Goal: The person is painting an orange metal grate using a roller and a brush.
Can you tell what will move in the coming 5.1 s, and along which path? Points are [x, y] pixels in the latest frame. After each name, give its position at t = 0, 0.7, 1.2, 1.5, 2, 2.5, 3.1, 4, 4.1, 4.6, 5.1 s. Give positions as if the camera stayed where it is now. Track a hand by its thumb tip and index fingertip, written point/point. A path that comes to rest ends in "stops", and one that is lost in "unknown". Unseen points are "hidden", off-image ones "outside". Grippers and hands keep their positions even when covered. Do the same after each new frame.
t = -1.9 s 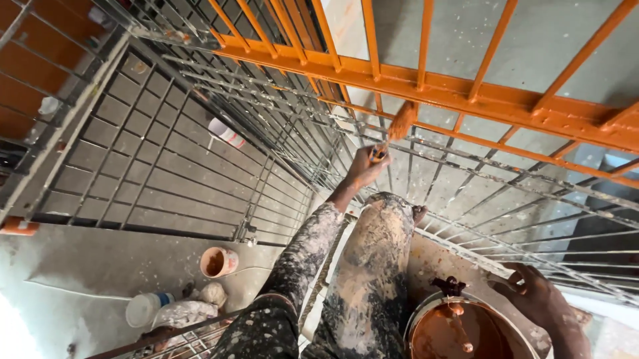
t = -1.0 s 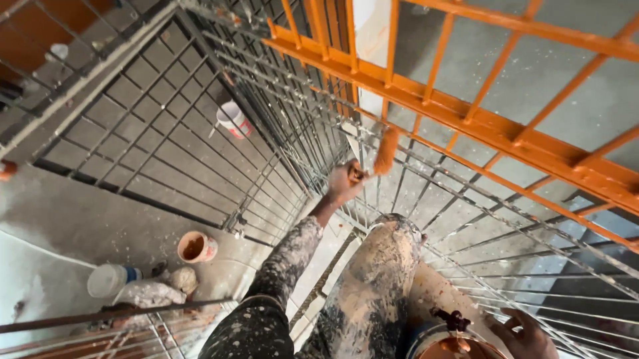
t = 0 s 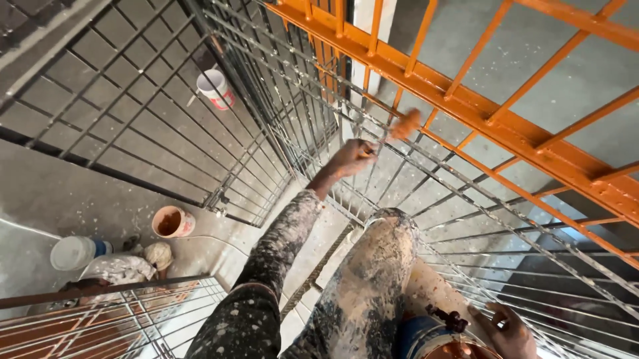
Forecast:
small orange paint roller: [401, 128] [364, 120] [374, 101] [355, 100] [360, 95] [352, 102] [388, 104] [358, 98] [336, 100] [346, 72] [329, 82]
left hand: [376, 158]/[370, 154] [365, 156]/[357, 158] [337, 116]/[328, 97] [335, 127]/[330, 125] [345, 134]/[339, 134] [356, 140]/[356, 140] [382, 145]/[376, 147] [349, 135]/[340, 136] [346, 137]/[337, 141] [318, 92]/[307, 81] [323, 122]/[316, 117]

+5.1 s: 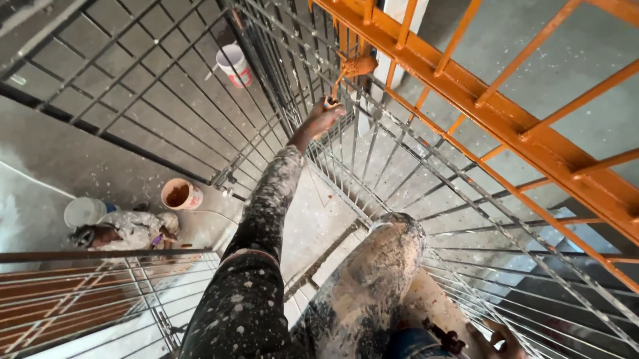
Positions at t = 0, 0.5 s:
small orange paint roller: [355, 68] [383, 80]
left hand: [344, 110]/[337, 103] [378, 125]/[373, 126]

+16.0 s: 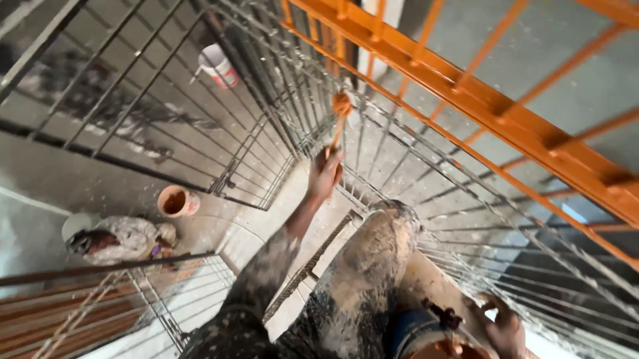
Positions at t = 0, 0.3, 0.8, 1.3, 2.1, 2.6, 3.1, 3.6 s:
small orange paint roller: [341, 108] [393, 193] outside outside outside outside outside outside
left hand: [340, 156]/[341, 157] [376, 262]/[374, 262] outside outside outside outside [415, 357]/[413, 354] outside/[421, 356]
right hand: [473, 308]/[485, 298] [508, 336]/[513, 331] outside outside outside outside outside outside

